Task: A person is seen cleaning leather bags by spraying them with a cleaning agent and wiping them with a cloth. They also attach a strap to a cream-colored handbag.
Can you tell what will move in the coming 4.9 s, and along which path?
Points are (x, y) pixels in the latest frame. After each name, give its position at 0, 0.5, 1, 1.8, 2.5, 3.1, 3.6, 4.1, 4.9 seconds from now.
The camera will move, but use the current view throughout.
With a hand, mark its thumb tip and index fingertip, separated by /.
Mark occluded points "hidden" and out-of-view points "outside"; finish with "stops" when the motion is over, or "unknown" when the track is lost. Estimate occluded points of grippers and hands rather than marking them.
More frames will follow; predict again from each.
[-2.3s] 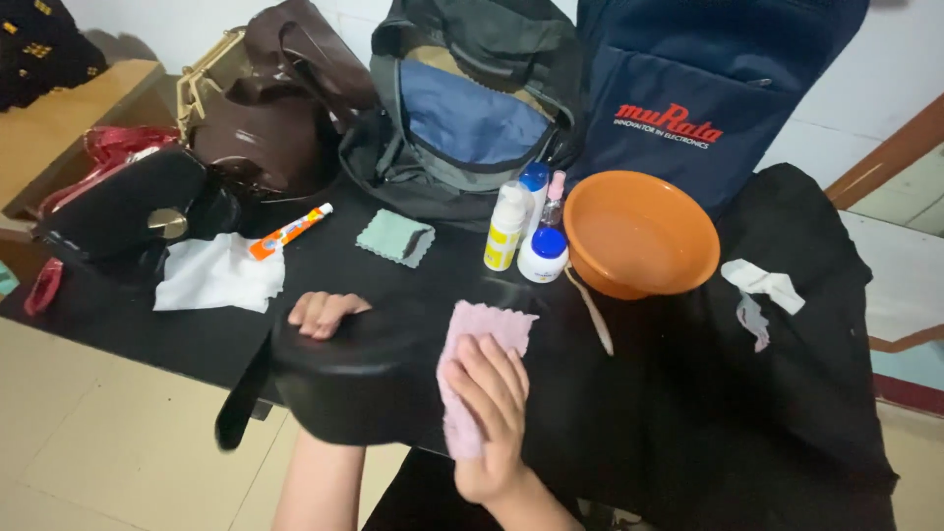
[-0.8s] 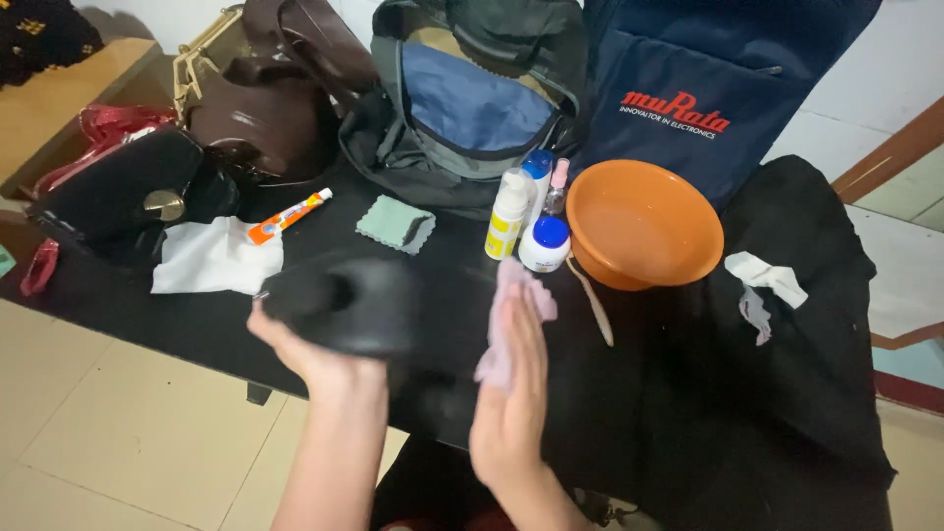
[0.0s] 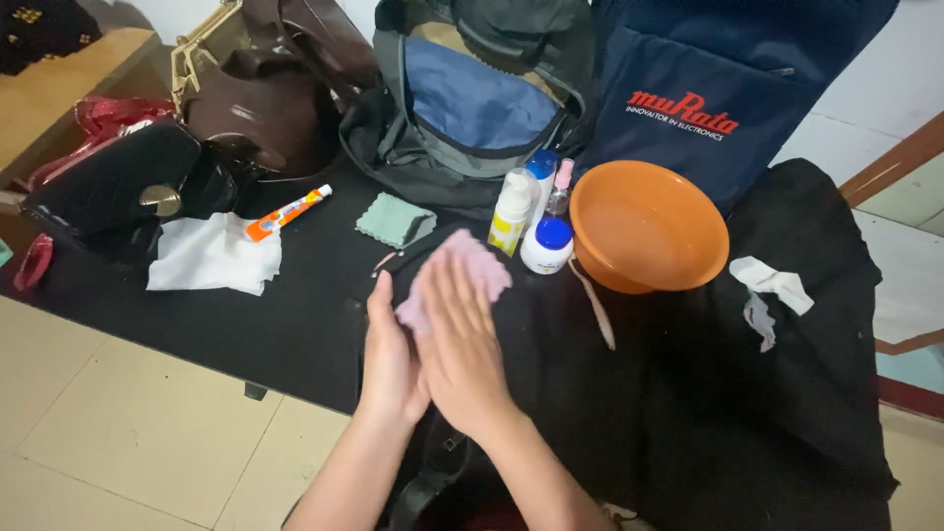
black leather shoulder bag: (428, 354) (452, 330) (442, 341) (434, 326) (175, 260) (227, 259) (269, 279) (275, 274) (275, 274)
pink scalloped cloth: (454, 280) (470, 411) (574, 333) (528, 484) (417, 290) (469, 315) (460, 268) (466, 310) (490, 339)
green scalloped cloth: (395, 221) (395, 221) (395, 221) (395, 221) (394, 209) (414, 237) (429, 250) stops
left hand: (382, 266)/(414, 252) (371, 270)/(398, 261) (417, 232)/(419, 245) (461, 219)/(445, 239) (187, 132)/(149, 145) (278, 164)/(240, 163) (335, 209)/(295, 206) (478, 318)/(458, 293) (445, 322)/(454, 333)
right hand: (424, 325)/(423, 268) (465, 459)/(434, 418) (599, 378)/(562, 337) (540, 455)/(511, 452) (398, 247)/(386, 218) (455, 297)/(453, 248) (478, 266)/(485, 232) (482, 305)/(473, 303) (531, 297)/(536, 296)

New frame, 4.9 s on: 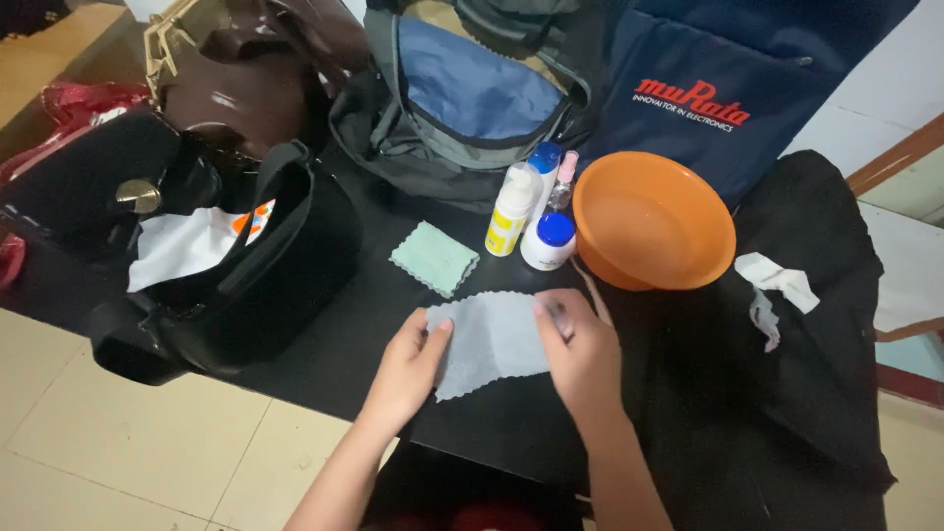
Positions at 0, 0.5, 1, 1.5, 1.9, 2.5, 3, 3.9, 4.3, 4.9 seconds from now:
pink scalloped cloth: (491, 339) (483, 332) (473, 348) (553, 314) (553, 333) (534, 351) (406, 413) (483, 296) (609, 433) (508, 295)
green scalloped cloth: (434, 258) (434, 258) (434, 258) (434, 258) (434, 258) (434, 258) (434, 258) (388, 287) (533, 412) (390, 366)
left hand: (444, 321)/(453, 332) (463, 327)/(480, 342) (458, 323)/(471, 317) (388, 311)/(403, 298) (302, 315)/(327, 315) (267, 330)/(296, 329) (387, 317)/(397, 297) (426, 321)/(405, 278) (512, 474)/(535, 409) (395, 431)/(407, 371)
right hand: (534, 297)/(539, 295) (467, 344)/(485, 295) (495, 344)/(520, 292) (552, 333)/(550, 303) (519, 357)/(517, 334) (503, 377)/(503, 335) (389, 478)/(375, 413) (451, 323)/(452, 285) (579, 451)/(580, 402) (475, 315)/(485, 272)

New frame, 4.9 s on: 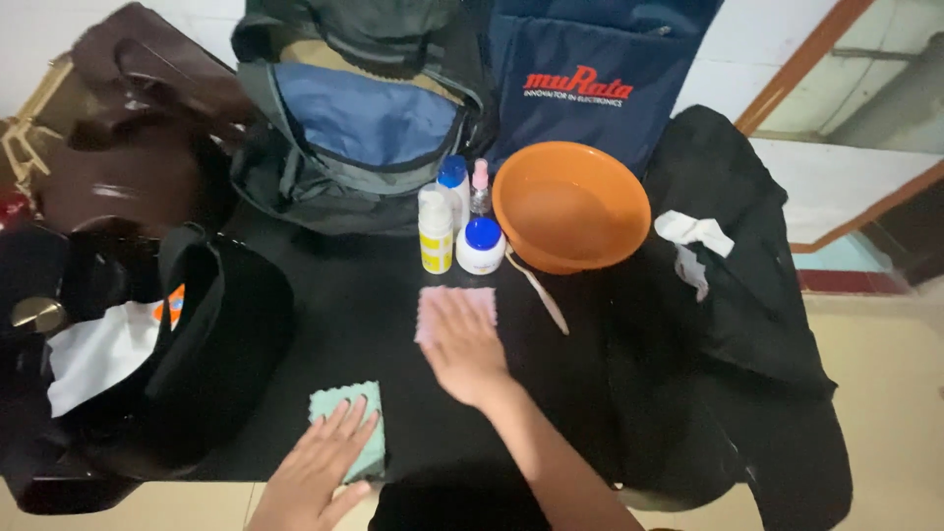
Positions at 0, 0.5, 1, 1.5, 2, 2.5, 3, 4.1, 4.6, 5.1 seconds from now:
pink scalloped cloth: (456, 314) (516, 476) (520, 378) (442, 375) (439, 376) (377, 269) stops
green scalloped cloth: (347, 425) (366, 367) (450, 385) hidden hidden hidden hidden hidden hidden hidden
white tissue sheet: (100, 351) (100, 351) (100, 351) (100, 351) (100, 351) (100, 351) (100, 351) outside (408, 447) (486, 394)
left hand: (377, 479)/(376, 415) (449, 378)/(378, 345) (469, 392)/(447, 338) (404, 405)/(399, 358) (466, 406)/(461, 362) (409, 278)/(384, 248) (398, 328)/(391, 285) outside (391, 411)/(407, 353) (443, 382)/(435, 345)
right hand: (429, 343)/(429, 297) (531, 489)/(479, 470) (524, 380)/(534, 331) (445, 357)/(427, 323) (469, 359)/(444, 328) (594, 410)/(576, 385) (589, 416)/(568, 392) (572, 409)/(549, 389) (481, 393)/(432, 391) (502, 371)/(509, 379)

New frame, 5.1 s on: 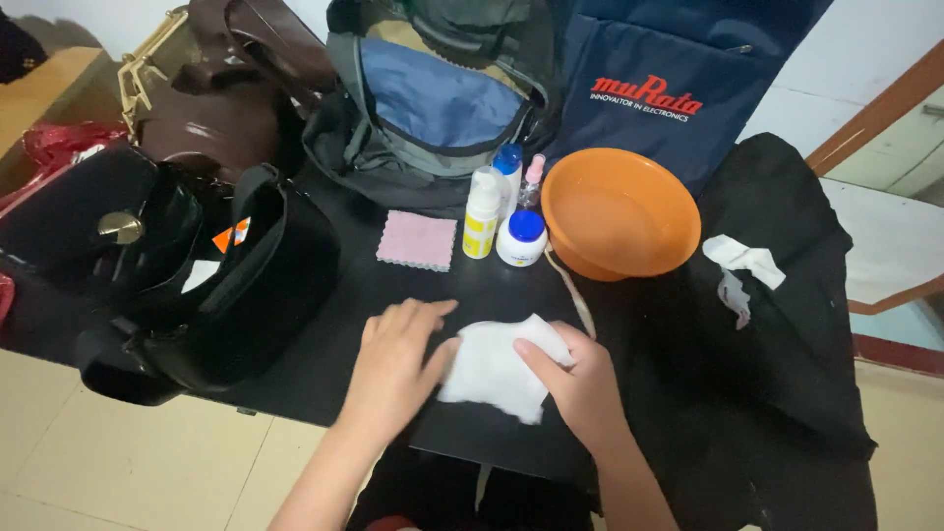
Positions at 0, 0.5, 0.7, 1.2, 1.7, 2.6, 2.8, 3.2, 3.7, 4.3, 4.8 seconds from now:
white tissue sheet: (499, 366) (491, 390) (513, 355) (588, 325) (544, 343) (504, 341) (503, 349) (504, 347) (510, 389) (522, 396) (504, 392)
torn white tissue piece: hidden hidden hidden (334, 344) (371, 339) stops
left hand: (459, 345)/(458, 310) (505, 353)/(511, 352) (465, 333)/(470, 330) (375, 291)/(381, 288) (473, 301)/(473, 305) (479, 337)/(467, 302) (478, 339)/(485, 314) (477, 343)/(483, 335) (486, 382)/(501, 372) (512, 386)/(529, 393) (488, 362)/(519, 379)
right hand: (518, 347)/(524, 358) (534, 351)/(505, 371) (570, 333)/(552, 335) (621, 306)/(625, 302) (612, 317)/(582, 312) (540, 352)/(541, 332) (535, 358)/(539, 337) (537, 356)/(536, 347) (533, 355)/(527, 343) (513, 361)/(506, 334) (508, 394)/(501, 385)

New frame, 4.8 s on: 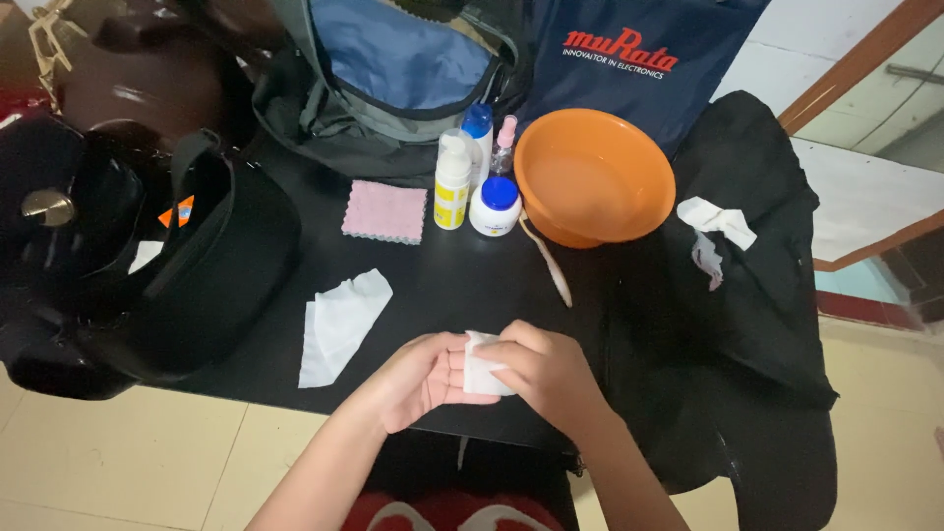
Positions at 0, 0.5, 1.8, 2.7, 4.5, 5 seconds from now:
white tissue sheet: (485, 364) (465, 319) (462, 317) (465, 324) (458, 277) (435, 277)
crumpled white wipe: (717, 220) (717, 220) (717, 220) (717, 220) (721, 204) (581, 182)
left hand: (467, 335)/(500, 350) (432, 298)/(439, 306) (408, 302)/(403, 274) (396, 313)/(427, 311) (464, 309)/(461, 259) (403, 349)/(396, 308)
right hand: (489, 366)/(481, 357) (484, 290)/(495, 287) (494, 275)/(495, 280) (528, 305)/(507, 304) (741, 192)/(734, 198) (596, 188)/(589, 201)

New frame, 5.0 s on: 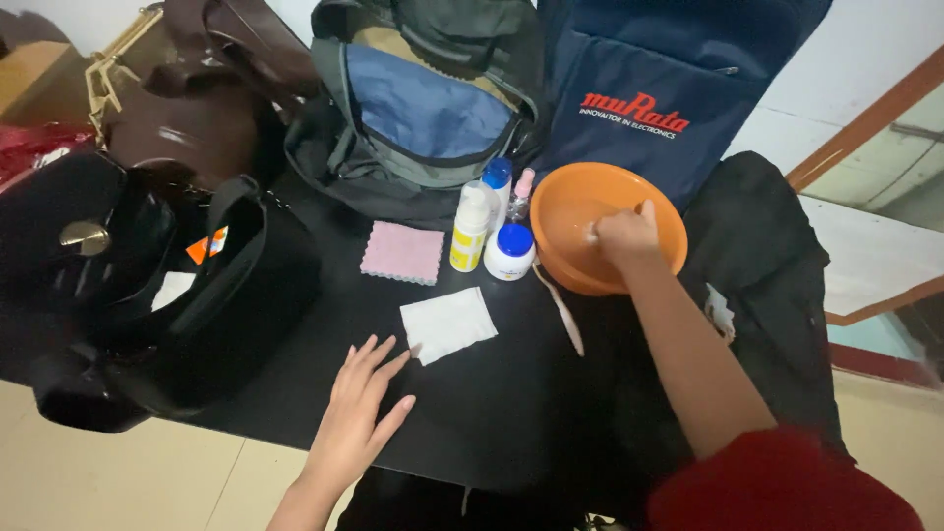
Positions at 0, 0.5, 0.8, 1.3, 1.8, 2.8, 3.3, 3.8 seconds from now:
crumpled white wipe: (593, 232) (584, 225) (607, 207) (602, 212) (593, 223) (592, 242) stops
crumpled grey and pink cloth: (720, 313) (720, 313) (720, 313) (720, 313) (720, 313) (720, 313) (720, 313) (738, 305)
left hand: (414, 396)/(409, 353) (405, 394)/(404, 370) (404, 397)/(403, 376) (406, 400)/(404, 386) (406, 401)/(405, 394) (407, 402)/(404, 404) stops
right hand: (608, 239)/(600, 250) (586, 220)/(608, 234) (609, 193)/(614, 199) (604, 187)/(610, 217) (602, 182)/(604, 218) (628, 259)/(625, 265) (726, 241)/(726, 259) (764, 286)/(750, 290)

